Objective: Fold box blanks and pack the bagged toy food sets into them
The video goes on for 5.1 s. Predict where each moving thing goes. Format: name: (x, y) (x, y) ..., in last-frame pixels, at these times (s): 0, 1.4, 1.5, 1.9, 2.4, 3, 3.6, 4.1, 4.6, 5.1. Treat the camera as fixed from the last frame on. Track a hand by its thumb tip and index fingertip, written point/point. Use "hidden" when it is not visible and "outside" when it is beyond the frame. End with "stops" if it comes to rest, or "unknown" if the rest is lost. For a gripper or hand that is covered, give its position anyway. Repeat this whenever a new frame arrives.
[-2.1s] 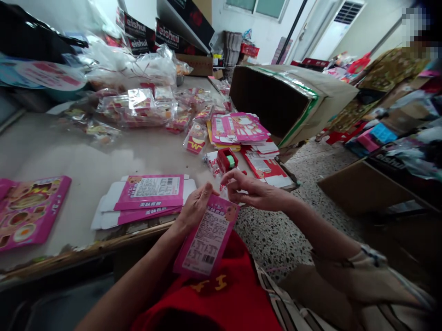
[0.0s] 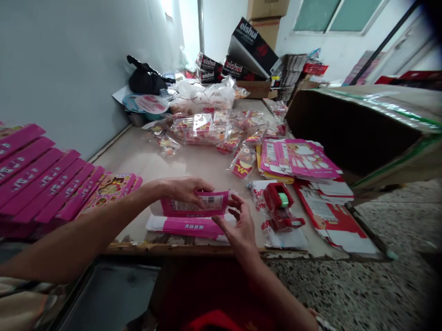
pink toy food box: (195, 203) (189, 222) (191, 221) (212, 216) (220, 287) (221, 278) (217, 272) (215, 253) (231, 268) (233, 275)
left hand: (209, 208)/(210, 206) (214, 204)/(204, 210) (214, 203)/(202, 207) (205, 186)/(202, 186) (200, 228)/(205, 231) (211, 222)/(206, 228) (212, 228)/(206, 223) (217, 206)/(211, 210) (239, 222)/(233, 231) (270, 223)/(259, 232)
right hand: (217, 213)/(231, 196) (203, 212)/(200, 211) (207, 213)/(206, 209) (225, 201)/(246, 174) (230, 221)/(225, 230) (228, 220)/(227, 226) (225, 231)/(224, 221) (293, 213)/(293, 217) (302, 235)/(304, 241) (303, 253)/(304, 261)

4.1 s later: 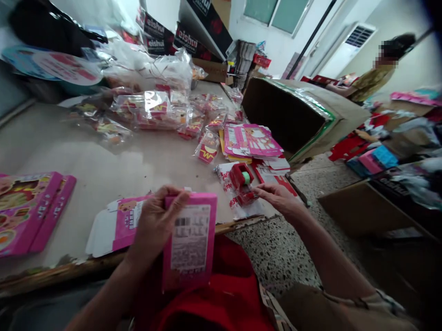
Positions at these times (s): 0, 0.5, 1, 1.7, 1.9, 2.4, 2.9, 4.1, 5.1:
pink toy food box: (190, 241) (208, 249) (211, 255) (173, 283) (78, 256) (139, 209) (80, 205) (126, 211) (132, 207)
clear bag of toy food: (110, 130) (110, 130) (110, 130) (110, 130) (110, 130) (102, 128) hidden (198, 210) (196, 216)
left hand: (186, 193)/(180, 199) (210, 205)/(205, 215) (237, 199)/(229, 210) (216, 268)/(201, 218) (91, 278)/(86, 220) (112, 231)/(116, 218) (114, 217)/(52, 173) (137, 225)/(152, 180) (147, 220)/(154, 188)
right hand: (254, 187)/(253, 191) (261, 203)/(262, 208) (263, 217)/(264, 223) (207, 239)/(215, 217) (158, 199)/(171, 194) (99, 132)/(106, 126) unknown

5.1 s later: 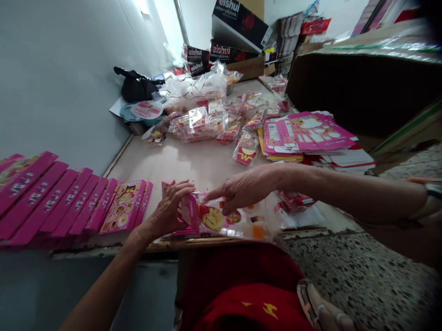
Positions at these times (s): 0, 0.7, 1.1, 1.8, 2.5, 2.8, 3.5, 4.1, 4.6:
pink toy food box: (181, 206) (177, 192) (187, 197) (177, 199) (170, 220) (171, 221) (174, 214) (230, 266) (253, 270)
clear bag of toy food: (231, 219) (217, 180) hidden hidden hidden hidden hidden hidden hidden
left hand: (193, 217)/(195, 191) (191, 204)/(190, 172) (203, 210)/(203, 168) (173, 192)/(166, 184) (176, 200)/(175, 197) (183, 212)/(179, 201) (181, 210)/(179, 196) (222, 210)/(221, 214) (245, 223)/(242, 231)
right hand: (227, 212)/(203, 208) (228, 176)/(234, 155) (207, 190)/(213, 195) unknown

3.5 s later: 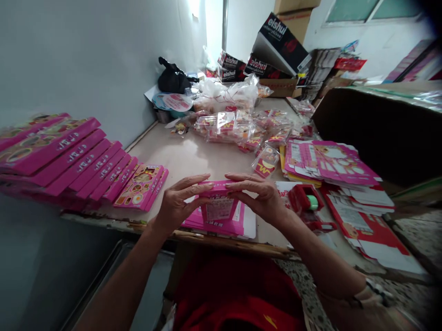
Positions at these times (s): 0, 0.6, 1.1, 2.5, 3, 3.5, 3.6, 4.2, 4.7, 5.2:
pink toy food box: (218, 202) (257, 262) (268, 275) (314, 315) (131, 187) (139, 182) stops
pink toy food box: (218, 223) (218, 223) (218, 223) (218, 223) (218, 223) (218, 223) (218, 223) (218, 223) (219, 201) (218, 217)
left hand: (210, 202)/(214, 188) (250, 212)/(247, 215) (266, 231)/(260, 238) (314, 320)/(298, 264) (121, 210)/(129, 197) (148, 199)/(136, 192) (151, 196)/(139, 188) (197, 203)/(195, 189) (224, 202)/(221, 192) (223, 206)/(226, 206)
right hand: (232, 196)/(224, 189) (332, 217)/(326, 224) (340, 234)/(341, 242) (298, 278)/(302, 252) (244, 254)/(243, 261) (243, 251)/(243, 258) (244, 248)/(244, 255) (254, 222)/(244, 240) (250, 211)/(254, 202) (240, 225)/(258, 213)

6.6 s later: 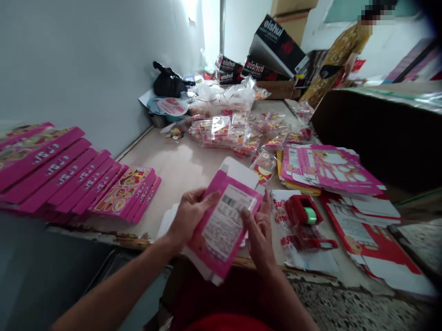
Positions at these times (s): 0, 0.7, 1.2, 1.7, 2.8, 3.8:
pink toy food box: (222, 221) (242, 307) (244, 286) (237, 283) (237, 267) (247, 307)
left hand: (221, 195)/(221, 199) (227, 236)/(225, 227) (229, 227)/(231, 228) (229, 220)/(227, 225) (241, 222)/(236, 227) (301, 253)/(289, 264)
right hand: (244, 208)/(262, 188) (259, 235)/(255, 225) (253, 228)/(249, 234) (248, 224)/(249, 230) (329, 237)/(333, 243) (306, 270)/(310, 281)

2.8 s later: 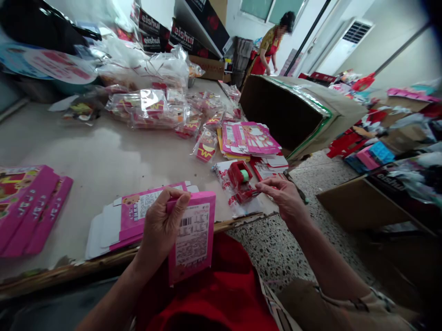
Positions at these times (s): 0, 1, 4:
pink toy food box: (192, 237) (207, 265) (115, 159)
left hand: (189, 196)/(186, 204) (240, 203)/(233, 216) (141, 181)/(83, 131)
right hand: (255, 186)/(258, 190) (244, 215)/(247, 221) unknown

